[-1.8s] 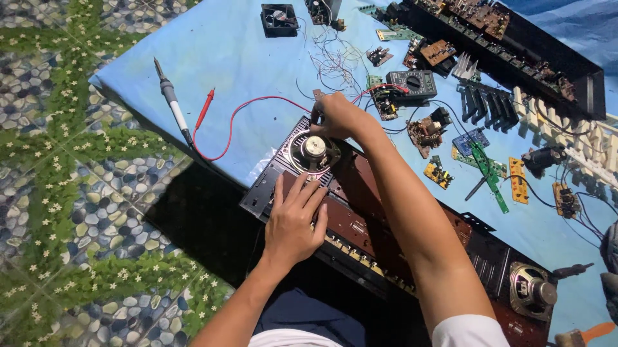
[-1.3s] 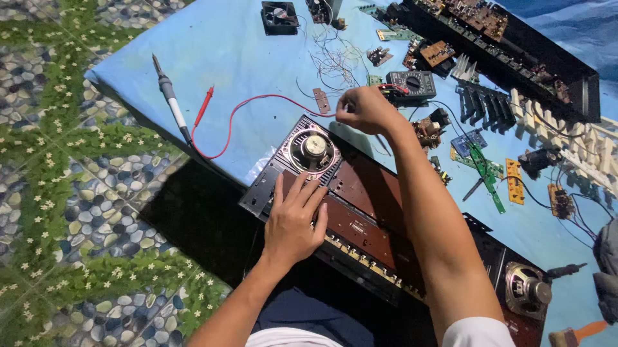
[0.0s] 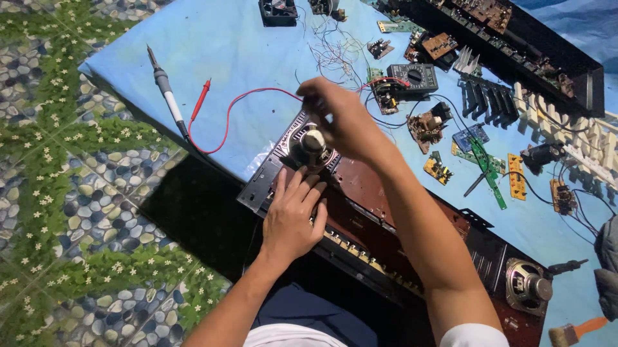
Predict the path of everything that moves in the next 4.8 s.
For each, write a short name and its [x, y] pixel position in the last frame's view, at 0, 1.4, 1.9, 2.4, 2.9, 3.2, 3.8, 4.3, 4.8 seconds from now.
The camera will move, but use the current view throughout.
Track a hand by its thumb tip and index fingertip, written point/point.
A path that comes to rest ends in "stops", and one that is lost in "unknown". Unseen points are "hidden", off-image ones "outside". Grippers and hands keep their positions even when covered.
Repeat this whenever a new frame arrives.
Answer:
screwdriver: [320, 111] [294, 113] [293, 112] [293, 117] [292, 122] hidden hidden hidden hidden
left hand: [323, 201]/[325, 184] [326, 202]/[324, 187] [323, 203]/[325, 185] [328, 202]/[319, 196] [328, 206]/[317, 203] [326, 205]/[321, 200] [325, 201]/[325, 185] stops
right hand: [311, 113]/[298, 87] [286, 117]/[278, 99] [283, 114]/[275, 98] [289, 119]/[292, 102] [282, 129]/[288, 111] [266, 106]/[299, 128] [293, 126]/[291, 106] [290, 120]/[294, 104] [288, 124]/[292, 105]

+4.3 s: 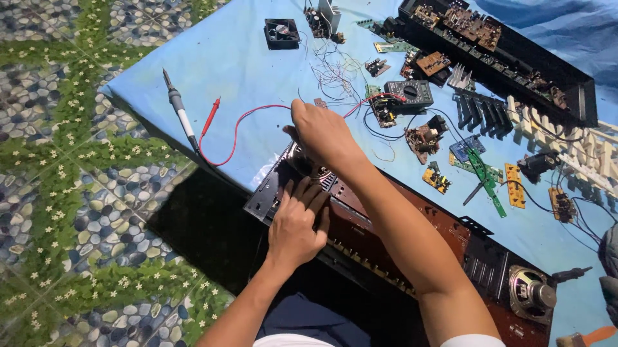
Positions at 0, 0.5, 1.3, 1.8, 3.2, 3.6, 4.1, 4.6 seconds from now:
left hand: [327, 209]/[328, 192] [327, 210]/[328, 194] [328, 210]/[328, 195] [326, 210]/[327, 194] [323, 214]/[325, 195] [326, 214]/[326, 195] [329, 213]/[320, 207] [324, 216]/[316, 210]
right hand: [295, 134]/[299, 119] [293, 138]/[297, 121] [295, 139]/[293, 124] [292, 131]/[299, 119] [298, 145]/[294, 123] [308, 145]/[301, 113] [289, 147]/[283, 136] [291, 149]/[293, 147]

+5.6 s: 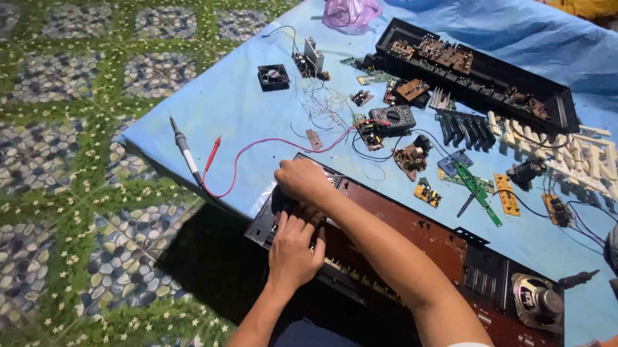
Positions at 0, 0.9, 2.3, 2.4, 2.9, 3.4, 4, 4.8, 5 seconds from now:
screwdriver: hidden [324, 95] [335, 111] [353, 108] [444, 93] [380, 117] [348, 162] [329, 54] [480, 151]
left hand: [320, 235]/[316, 227] [323, 236]/[322, 220] [323, 232]/[322, 215] stops
right hand: [283, 178]/[291, 180] [284, 89]/[284, 86] [324, 107]/[314, 64] [305, 95]/[291, 53] [389, 69]/[396, 81] [376, 123]/[372, 125] [350, 170]/[344, 169] [326, 79]/[307, 29] [420, 132]/[425, 138]

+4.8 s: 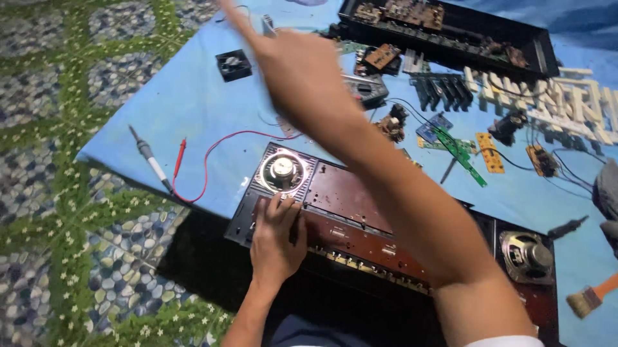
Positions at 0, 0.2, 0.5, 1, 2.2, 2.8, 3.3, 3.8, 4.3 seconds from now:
screwdriver: [269, 26] [456, 107] [466, 122] [334, 125] [318, 151] [303, 168] [301, 171] [305, 168] [307, 176]
left hand: [301, 222]/[299, 203] [301, 219]/[299, 202] [301, 218]/[300, 201] [303, 219]/[301, 203] [305, 221]/[302, 206] [294, 221]/[295, 217] [291, 220]/[290, 211] stops
right hand: [274, 56]/[238, 1] [390, 96]/[397, 102] [408, 118]/[408, 109] [326, 133]/[321, 127] [305, 157]/[301, 152] [293, 175]/[288, 170] [291, 178]/[289, 171] [293, 176]/[302, 170] [289, 174]/[315, 176]

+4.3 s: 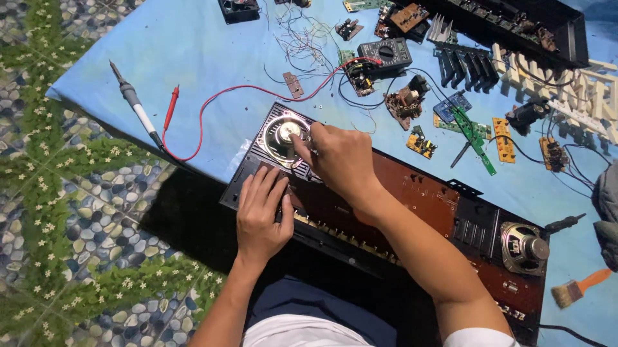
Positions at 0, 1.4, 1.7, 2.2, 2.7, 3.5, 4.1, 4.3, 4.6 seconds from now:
screwdriver: [312, 147] [295, 151] [298, 149] [299, 150] [301, 147] [318, 100] hidden hidden hidden
right hand: [293, 141]/[321, 147] [303, 153]/[302, 138] [305, 150]/[305, 134] [309, 158]/[304, 136] [307, 153]/[307, 132] [303, 103]/[303, 27] [360, 29]/[365, 19] [343, 115]/[326, 91] [298, 163]/[292, 150]

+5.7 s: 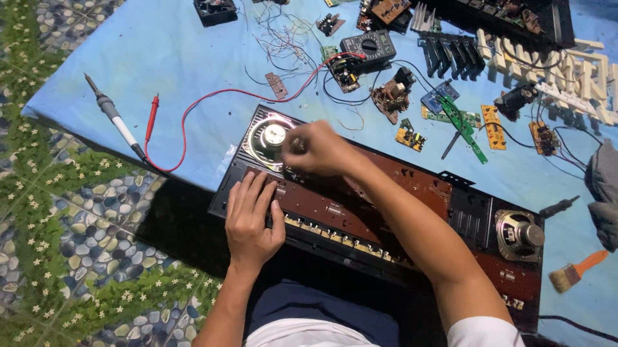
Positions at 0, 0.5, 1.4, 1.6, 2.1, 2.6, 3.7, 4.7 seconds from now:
round metal-framed speaker: [271, 139] [271, 139] [271, 139] [271, 139] [271, 138] [282, 130] [384, 119] [405, 131]
screwdriver: [298, 146] [321, 96] [323, 100] [321, 100] hidden hidden hidden [559, 260]
left hand: [275, 198]/[277, 179] [275, 198]/[278, 179] [276, 199]/[278, 180] [275, 199]/[278, 181] [275, 198]/[277, 179] [276, 197]/[279, 180] [354, 207]/[344, 184] [345, 206]/[342, 180]
right hand: [288, 158]/[289, 151] [318, 102]/[319, 97] [319, 105]/[315, 99] [317, 106]/[313, 99] [276, 152]/[281, 127] [288, 138]/[289, 108] [393, 136]/[387, 104] [533, 247]/[548, 254]

